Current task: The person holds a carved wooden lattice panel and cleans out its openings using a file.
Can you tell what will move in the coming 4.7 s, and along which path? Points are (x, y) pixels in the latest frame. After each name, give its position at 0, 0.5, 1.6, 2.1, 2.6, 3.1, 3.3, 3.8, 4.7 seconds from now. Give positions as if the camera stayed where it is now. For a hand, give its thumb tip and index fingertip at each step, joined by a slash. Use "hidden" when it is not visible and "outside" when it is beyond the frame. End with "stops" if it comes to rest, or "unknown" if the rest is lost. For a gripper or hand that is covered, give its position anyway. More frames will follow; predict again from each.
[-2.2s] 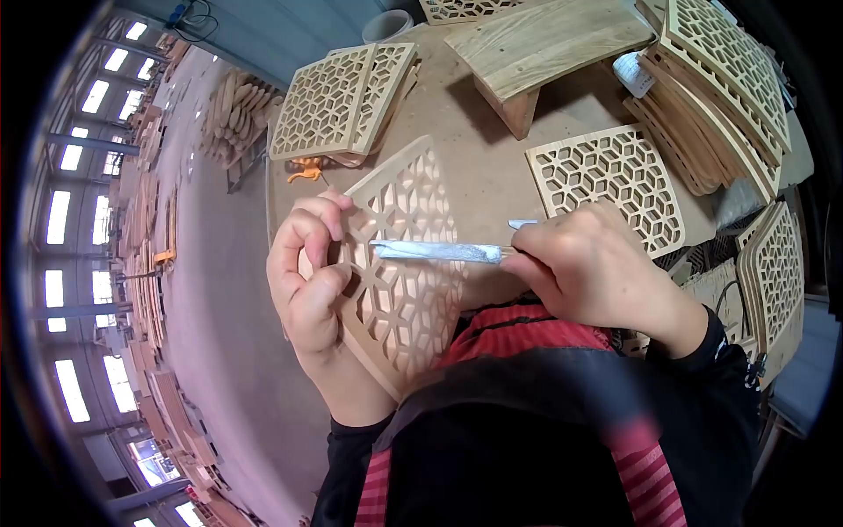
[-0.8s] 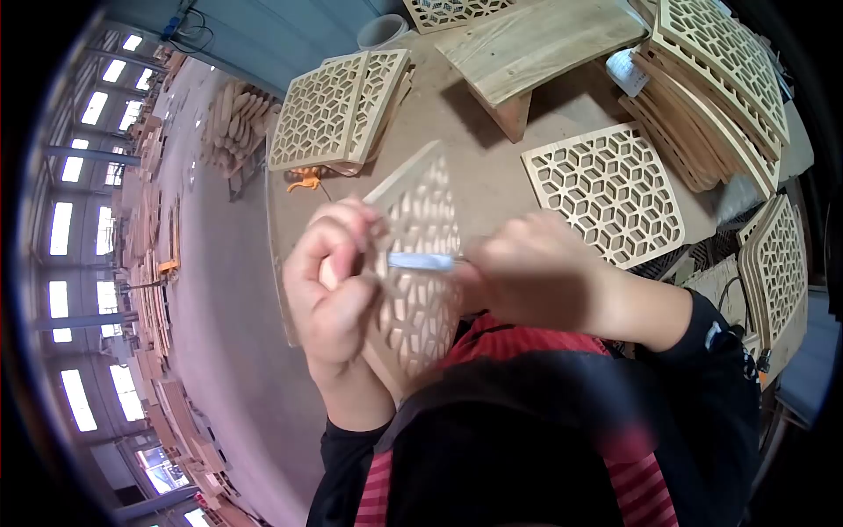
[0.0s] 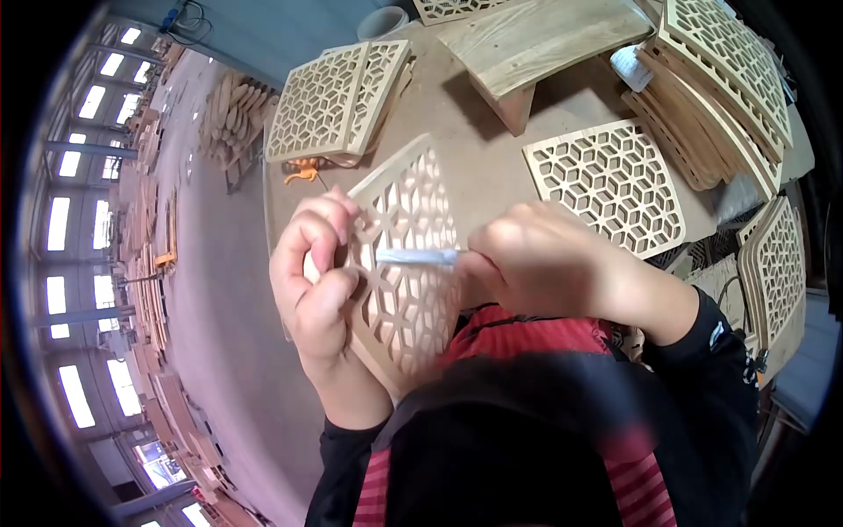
carved wooden lattice panel: (408, 271) (422, 280) (426, 273) (398, 270) (421, 277) (406, 272) (421, 283) (399, 276) (364, 268)
file wrapped in pale blue sandpaper: (432, 257) (419, 252) (434, 249) (435, 253) (418, 255) (434, 251) (419, 256) (433, 257) (466, 235)
left hand: (352, 280)/(326, 268) (387, 285)/(368, 272) (378, 288)/(356, 277) (335, 279)/(309, 268) (383, 292)/(361, 280) (351, 291)/(326, 281) (387, 294)/(368, 284) (342, 284)/(317, 275) (291, 283)/(261, 271)
right hand: (463, 267)/(491, 273) (426, 269)/(459, 266) (460, 272)/(490, 270) (486, 274)/(512, 280) (451, 285)/(476, 284) (469, 262)/(500, 263) (450, 279)/(462, 273) (492, 286)/(503, 280) (521, 257)/(521, 240)

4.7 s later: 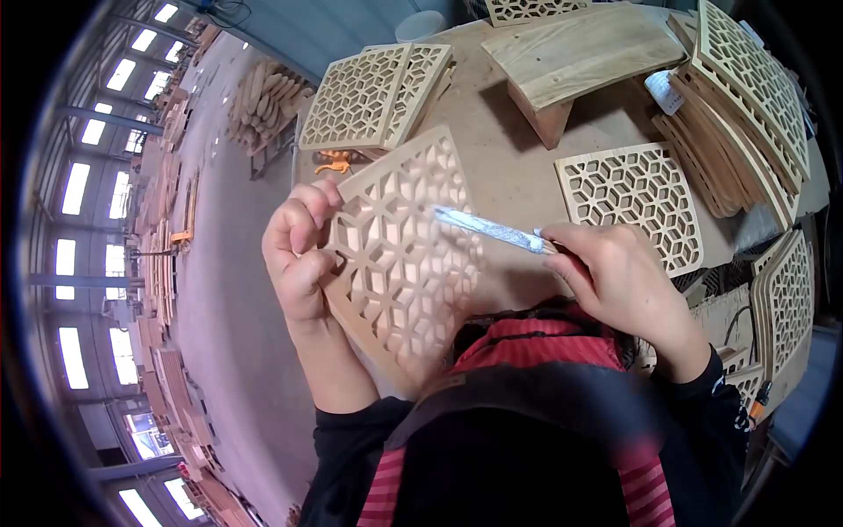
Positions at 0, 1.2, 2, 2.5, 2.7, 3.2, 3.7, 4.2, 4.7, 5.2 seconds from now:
carved wooden lattice panel: (406, 256) (414, 203) (402, 202) (396, 198) (413, 197) (406, 186) (387, 192) (385, 190) (406, 182) (390, 194)
file wrapped in pale blue sandpaper: (507, 235) (430, 171) (418, 181) (428, 185) (428, 179) (428, 169) (427, 184) (422, 171) (415, 168) (410, 188)
left hand: (330, 263)/(301, 247) (382, 166)/(378, 150) (371, 182)/(359, 173) (355, 173)/(346, 160) (389, 163)/(379, 156) (368, 165)/(356, 156) (325, 183)/(309, 174) (325, 179)/(310, 166) (369, 155)/(354, 157) (325, 192)/(311, 177)
right hand: (557, 260)/(558, 245) (456, 191)/(459, 196) (446, 203)/(453, 210) (452, 209)/(470, 210) (456, 200)/(463, 207) (461, 189)/(466, 195) (466, 200)/(475, 206) (466, 191)/(470, 197) (441, 193)/(446, 198) (452, 211)/(452, 215)

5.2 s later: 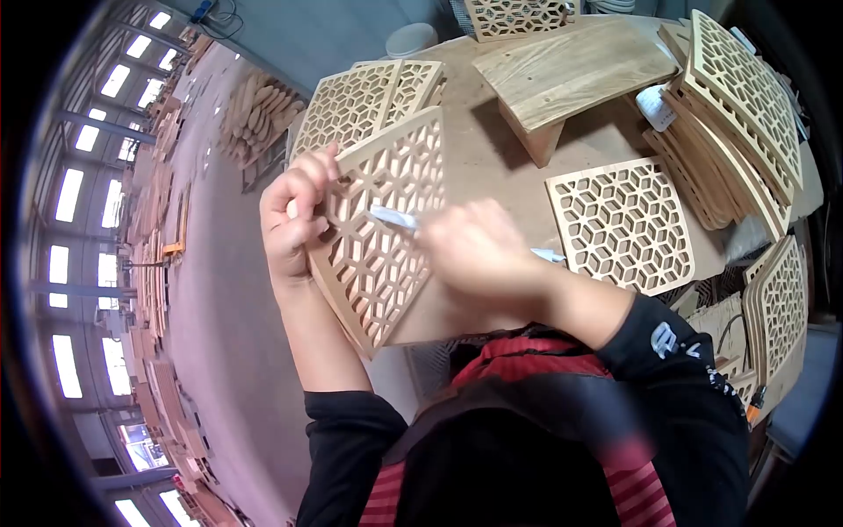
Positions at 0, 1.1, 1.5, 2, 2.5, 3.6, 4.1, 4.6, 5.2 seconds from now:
carved wooden lattice panel: (382, 229) (389, 212) (387, 208) (386, 212) (377, 207) (381, 213) (374, 221) (384, 219) (384, 206)
file wrapped in pale blue sandpaper: (402, 220) (441, 213) (424, 196) (397, 182) (392, 190) (391, 187) (386, 207) (401, 187) (401, 188)
left hand: (317, 228)/(303, 213) (335, 175)/(338, 133) (349, 139)/(343, 123) (371, 133)/(366, 116) (340, 132)/(333, 116) (347, 142)/(340, 124) (333, 154)/(326, 137) (376, 147)/(370, 125) (351, 137)/(343, 122)
right hand: (443, 243)/(443, 247) (492, 251)/(481, 228) (490, 236)/(459, 209) (416, 201)/(420, 199) (430, 215)/(439, 222) (431, 211)/(424, 201) (435, 238)/(420, 218) (415, 206)/(421, 206) (445, 214)/(442, 206)

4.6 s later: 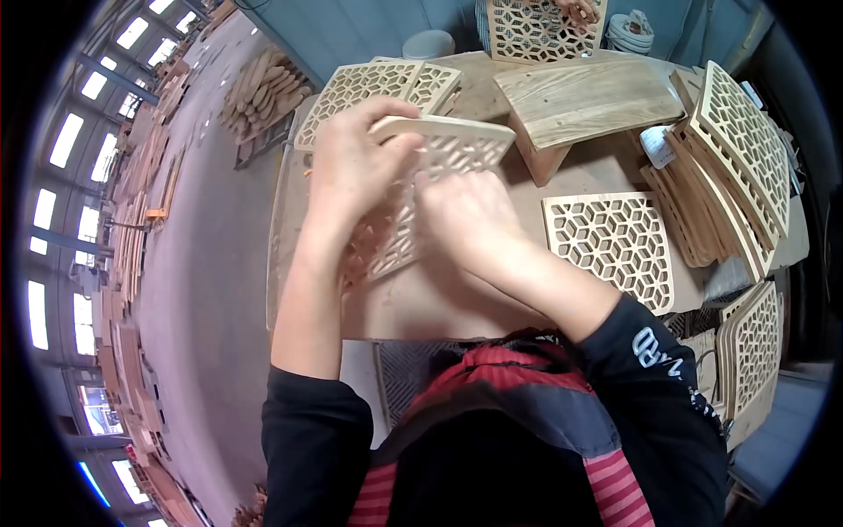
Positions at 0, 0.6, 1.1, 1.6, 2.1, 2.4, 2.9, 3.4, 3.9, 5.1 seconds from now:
carved wooden lattice panel: (402, 204) (400, 194) (404, 197) (407, 197) (395, 202) (402, 202) (417, 212) (414, 222) (423, 230) (436, 230)
file wrapped in pale blue sandpaper: (421, 178) (424, 177) (423, 172) (425, 170) (417, 189) (417, 193) (454, 241) (476, 246) (468, 238) (447, 198)
left hand: (407, 134)/(406, 113) (381, 121)/(375, 106) (388, 125)/(381, 107) (415, 129)/(414, 106) (372, 127)/(366, 110) (375, 137)/(370, 118) (351, 187)/(340, 172) (360, 203)/(351, 179) (398, 177)/(394, 153) (431, 154)/(428, 130)
right hand: (433, 197)/(437, 199) (462, 209)/(459, 202) (458, 201)/(458, 202) (444, 194)/(447, 194) (460, 226)/(459, 227) (458, 237)/(449, 225) (502, 267)/(487, 249) (527, 281)/(512, 263) (523, 276)/(507, 252) (483, 231)/(460, 206)

